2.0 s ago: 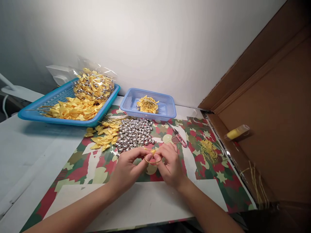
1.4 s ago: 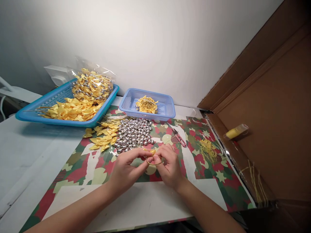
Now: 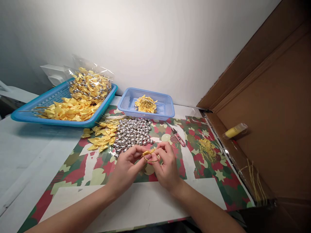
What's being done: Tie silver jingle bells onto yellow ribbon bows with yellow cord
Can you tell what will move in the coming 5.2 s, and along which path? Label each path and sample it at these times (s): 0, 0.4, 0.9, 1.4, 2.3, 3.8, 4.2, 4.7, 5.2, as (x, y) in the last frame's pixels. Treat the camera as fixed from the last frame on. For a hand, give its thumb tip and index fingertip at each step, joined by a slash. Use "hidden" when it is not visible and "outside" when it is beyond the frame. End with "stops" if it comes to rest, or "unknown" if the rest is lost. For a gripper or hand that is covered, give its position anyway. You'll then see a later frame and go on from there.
yellow ribbon bow with silver bell: (150, 153) (149, 154) (149, 153) (149, 159) (146, 149) (95, 116) (71, 114) (95, 113) (112, 103)
long thin yellow cord: (173, 140) (173, 141) (173, 141) (172, 143) (196, 147) (167, 142) (154, 152) (196, 130) (184, 166)
left hand: (150, 155)/(148, 156) (148, 155)/(149, 155) (147, 155)/(147, 158) (150, 161)/(147, 165) (148, 150)/(144, 153) (96, 119)/(99, 119) (70, 116)/(71, 115) (93, 115)/(92, 114) (113, 103)/(106, 105)
right hand: (155, 154)/(151, 159) (154, 154)/(150, 159) (154, 157)/(148, 148) (151, 156)/(154, 167) (293, 134)/(268, 150) (235, 145)/(231, 139) (227, 151)/(217, 148) unknown

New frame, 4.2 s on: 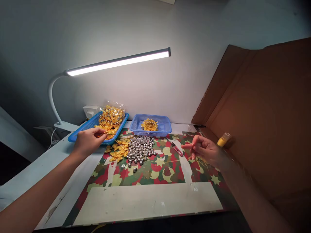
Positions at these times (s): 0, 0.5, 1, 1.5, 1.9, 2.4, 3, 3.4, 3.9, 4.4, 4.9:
yellow ribbon bow with silver bell: (106, 134) (120, 132) (129, 126) (128, 132) (150, 195) (144, 142) (151, 151) (151, 152) stops
long thin yellow cord: (155, 153) (185, 139) (175, 161) (162, 154) (167, 169) (156, 147) (154, 155) (154, 156) stops
left hand: (106, 135)/(106, 134) (119, 133)/(118, 133) (129, 125)/(125, 127) (128, 130)/(126, 134) (145, 184)/(143, 183) (144, 141)/(141, 141) (150, 151)/(147, 154) stops

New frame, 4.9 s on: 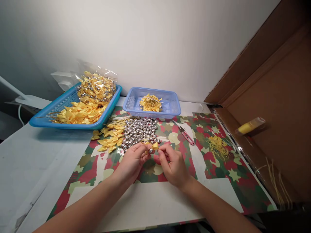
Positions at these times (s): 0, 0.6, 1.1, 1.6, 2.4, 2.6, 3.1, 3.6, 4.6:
left hand: (152, 146)/(149, 148) (153, 147)/(150, 150) (153, 146)/(150, 147) (153, 146)/(150, 149) (151, 143)/(147, 146) (153, 145)/(150, 147) (154, 150)/(153, 151) (153, 150)/(156, 151) (157, 152)/(158, 155)
right hand: (161, 152)/(158, 156) (161, 152)/(158, 157) (160, 150)/(158, 155) (159, 150)/(159, 156) (158, 150)/(156, 156) (156, 150)/(153, 154) (160, 151)/(157, 147) (165, 153)/(159, 156) (162, 151)/(159, 152)

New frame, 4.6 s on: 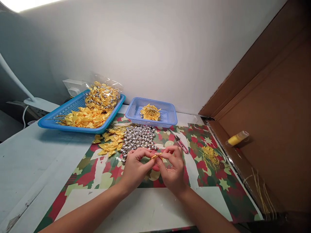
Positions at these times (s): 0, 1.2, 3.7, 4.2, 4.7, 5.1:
yellow ribbon bow with silver bell: (156, 156) (152, 153) (132, 133) (88, 116) (96, 120) (114, 124)
long thin yellow cord: hidden hidden (211, 140) (144, 185) (139, 179) (149, 188)
left hand: (155, 158)/(155, 160) (155, 155)/(154, 157) (132, 133)/(127, 133) (84, 116)/(76, 120) (94, 119)/(87, 120) (111, 124)/(105, 125)

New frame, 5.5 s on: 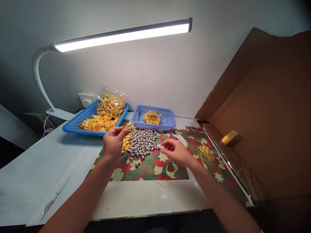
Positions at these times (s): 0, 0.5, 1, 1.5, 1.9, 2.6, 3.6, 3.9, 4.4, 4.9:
yellow ribbon bow with silver bell: (131, 128) (113, 118) (115, 133) (121, 138) (124, 139) (147, 145) (165, 153) stops
long thin yellow cord: (154, 179) (146, 147) (165, 147) (172, 147) (191, 153) (205, 152) (168, 156) stops
left hand: (129, 128)/(123, 131) (110, 120)/(101, 121) (113, 133)/(106, 134) (118, 137)/(115, 138) (123, 138)/(120, 139) (147, 144)/(143, 146) (164, 155)/(161, 154) stops
right hand: (160, 151)/(161, 149) (168, 134)/(166, 136) (211, 141)/(210, 153) (229, 140)/(227, 154) (282, 151)/(276, 168) (286, 143)/(284, 154) (168, 154)/(165, 156) (167, 156)/(164, 157) (169, 160)/(167, 162) (169, 160)/(167, 163)

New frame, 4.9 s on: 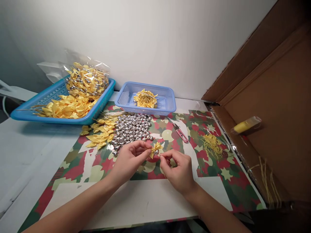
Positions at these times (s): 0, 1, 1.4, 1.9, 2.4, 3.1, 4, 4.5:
left hand: (155, 150)/(152, 149) (155, 151)/(152, 150) (154, 151)/(151, 149) (154, 150)/(151, 150) (155, 148)/(151, 150) (156, 149)/(152, 152) (154, 150)/(153, 154) (153, 149)/(150, 156)

